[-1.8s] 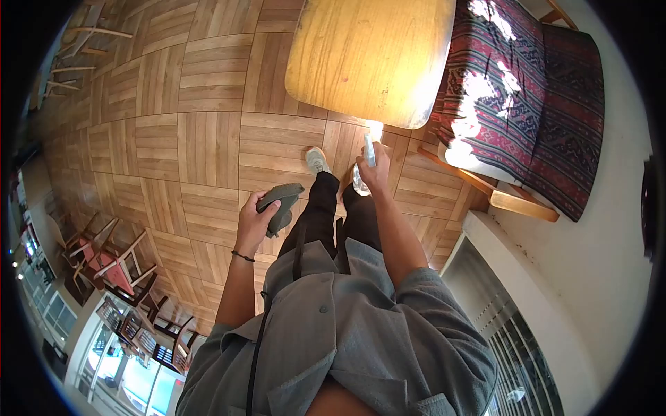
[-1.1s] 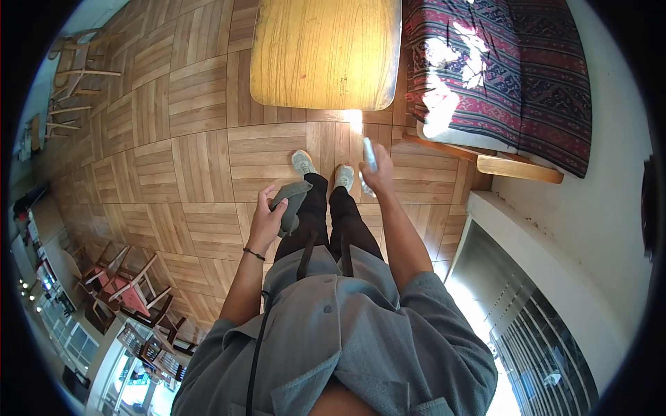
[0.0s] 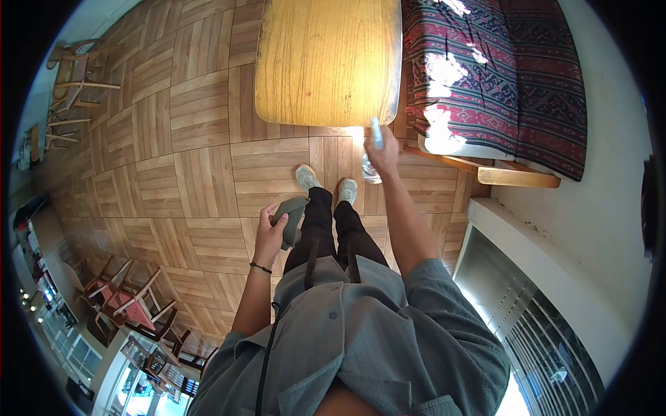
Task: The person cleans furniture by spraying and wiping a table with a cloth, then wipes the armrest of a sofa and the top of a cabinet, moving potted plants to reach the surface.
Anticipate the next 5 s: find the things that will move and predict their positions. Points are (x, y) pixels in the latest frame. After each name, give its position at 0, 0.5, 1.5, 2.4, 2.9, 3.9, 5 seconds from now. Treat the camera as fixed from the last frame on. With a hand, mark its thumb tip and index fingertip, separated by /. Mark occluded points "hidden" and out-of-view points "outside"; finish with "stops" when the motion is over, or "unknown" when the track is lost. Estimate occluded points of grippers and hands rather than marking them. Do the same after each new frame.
clear spray bottle: (374, 154) (305, 124) (224, 140) (313, 98) (319, 100) (289, 142) (278, 145)
dark gray cloth: (291, 218) (255, 212) (221, 169) (321, 127) (370, 124) (376, 109) (365, 103)
left hand: (285, 214)/(276, 204) (247, 205)/(240, 200) (237, 161)/(210, 132) (320, 98)/(310, 88) (324, 103)/(313, 86) (288, 145)/(284, 135) (277, 146)/(270, 136)
right hand: (369, 142)/(376, 137) (300, 109)/(307, 102) (218, 144)/(218, 126) (335, 115)/(334, 111) (381, 121)/(383, 121) (370, 112)/(374, 99) (362, 113)/(371, 97)

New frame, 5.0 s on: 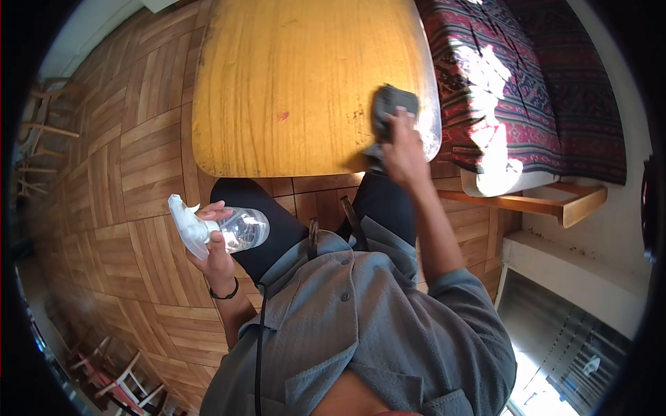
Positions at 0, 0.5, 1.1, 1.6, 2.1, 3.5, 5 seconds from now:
clear spray bottle: (224, 228) (203, 242) (212, 237) (215, 225) (204, 234) stops
dark gray cloth: (391, 123) (360, 119) (242, 141) (427, 117) (352, 89) (329, 62) (407, 28)
left hand: (218, 234)/(207, 207) (199, 239)/(193, 229) (211, 230)/(204, 222) (208, 216)/(202, 207) (205, 229)/(197, 220) (204, 231)/(199, 222) (194, 237)/(188, 231)
right hand: (388, 141)/(399, 112) (359, 132)/(361, 108) (240, 149)/(231, 128) (431, 112)/(444, 103) (342, 84)/(344, 66) (321, 46)/(329, 35) (402, 37)/(420, 26)

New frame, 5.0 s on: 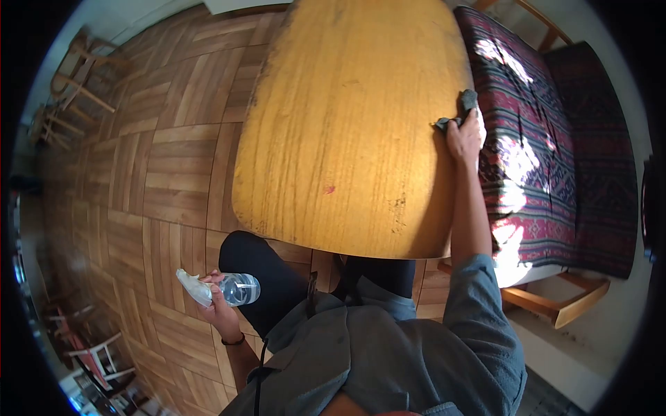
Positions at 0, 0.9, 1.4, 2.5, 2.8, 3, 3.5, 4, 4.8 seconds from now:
clear spray bottle: (223, 288) (215, 315) (216, 278) (219, 273) (218, 275) (216, 278) (150, 315) hidden hidden
dark gray cloth: (460, 111) (265, 96) (453, 162) (446, 204) (432, 224) (457, 151) (439, 182) (388, 198) (279, 169)
left hand: (213, 286)/(207, 277) (203, 314)/(200, 305) (203, 269)/(201, 260) (204, 263)/(203, 255) (204, 265)/(203, 258) (199, 270)/(198, 262) (132, 312)/(135, 303) unknown
right hand: (454, 121)/(473, 110) (269, 110)/(265, 93) (455, 184)/(460, 163) (455, 228)/(459, 206) (448, 235)/(452, 213) (476, 148)/(479, 138) (443, 211)/(455, 189) (389, 191)/(395, 194) (301, 171)/(307, 181)

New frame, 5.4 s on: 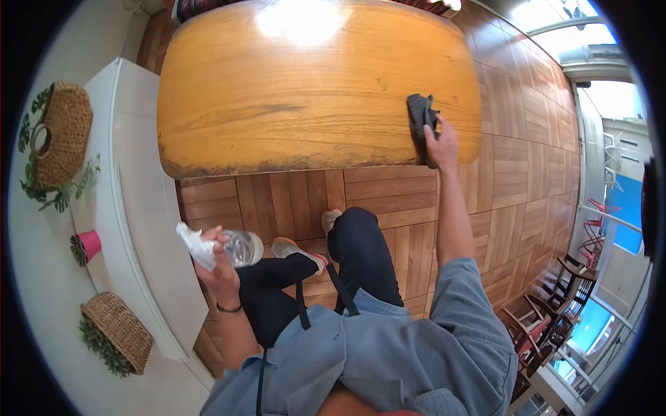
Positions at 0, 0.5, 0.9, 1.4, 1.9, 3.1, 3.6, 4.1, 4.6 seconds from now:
clear spray bottle: (226, 249) (262, 227) (269, 218) (227, 238) (286, 212) (243, 259) (233, 280) (239, 260) (219, 222)
dark gray cloth: (424, 127) (421, 124) (420, 124) (422, 123) (421, 123) (345, 126) (169, 166) (259, 147) (428, 125)
left hand: (219, 247)/(213, 237) (254, 214)/(253, 212) (263, 205)/(261, 200) (220, 230)/(216, 223) (287, 199)/(283, 188) (244, 258)/(242, 245) (233, 281)/(227, 270) (239, 258)/(234, 248) (207, 227)/(202, 207)
right hand: (427, 129)/(444, 114) (422, 132)/(433, 119) (422, 131)/(434, 119) (423, 130)/(433, 120) (422, 131)/(434, 121) (342, 143)/(347, 123) (171, 181)/(163, 163) (274, 163)/(264, 145) (427, 129)/(432, 107)

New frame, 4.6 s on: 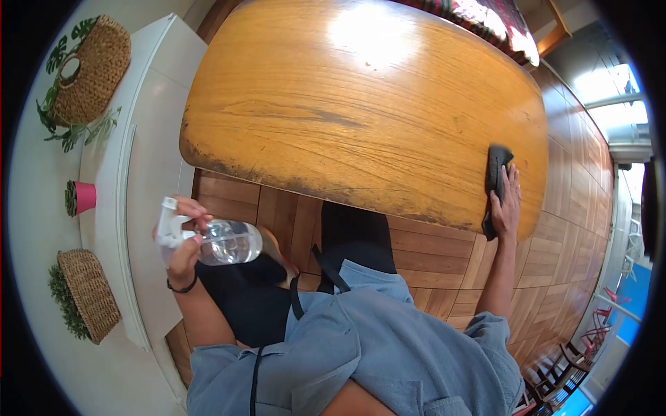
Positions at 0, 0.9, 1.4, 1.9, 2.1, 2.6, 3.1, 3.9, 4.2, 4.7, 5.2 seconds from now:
clear spray bottle: (213, 239) (159, 235) (180, 213) (187, 219) (169, 223) (156, 224) (185, 199) (182, 213) (174, 217) (170, 213) (194, 185)
dark gray cloth: (496, 187) (188, 122) (294, 138) (464, 146) (369, 96) (199, 99) (327, 104) (443, 96) (282, 62) (220, 78) (452, 111)
left hand: (197, 240)/(197, 212) (162, 236)/(159, 223) (179, 211)/(176, 198) (181, 219)/(179, 204) (164, 224)/(159, 211) (157, 224)/(150, 212) (179, 192)/(176, 180) (173, 207)/(169, 194) (172, 217)/(167, 205) (168, 211)/(162, 201) (187, 175)/(184, 166)
right hand: (494, 192)/(505, 167) (182, 128)/(178, 108) (312, 155)/(299, 130) (460, 149)/(468, 127) (367, 102)/(369, 75) (185, 102)/(186, 81) (334, 118)/(332, 88) (434, 92)/(448, 77) (271, 64)/(279, 44) (218, 80)/(220, 64) (452, 112)/(465, 100)

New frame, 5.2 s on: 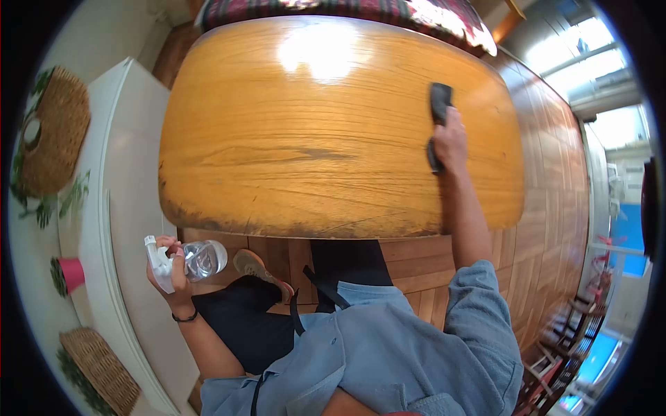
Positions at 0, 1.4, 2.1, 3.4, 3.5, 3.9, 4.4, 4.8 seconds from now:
clear spray bottle: (188, 261) (166, 296) (195, 286) (155, 292) (158, 290) (159, 285) (176, 294) (205, 289)
dark gray cloth: (440, 122) (171, 104) (485, 92) (178, 78) (172, 96) (198, 44) (367, 26) (498, 107)
left hand: (177, 252)/(170, 241) (164, 292)/(156, 281) (184, 285)/(177, 274) (153, 290)/(145, 282) (155, 288)/(146, 280) (157, 286)/(148, 276) (168, 294)/(158, 282) (192, 284)/(183, 272)
right hand: (441, 123)/(451, 107) (172, 106)/(167, 89) (486, 88)/(493, 82) (170, 83)/(162, 71) (169, 98)/(158, 88) (191, 42)/(191, 30) (371, 19)/(372, 7) (505, 110)/(507, 101)

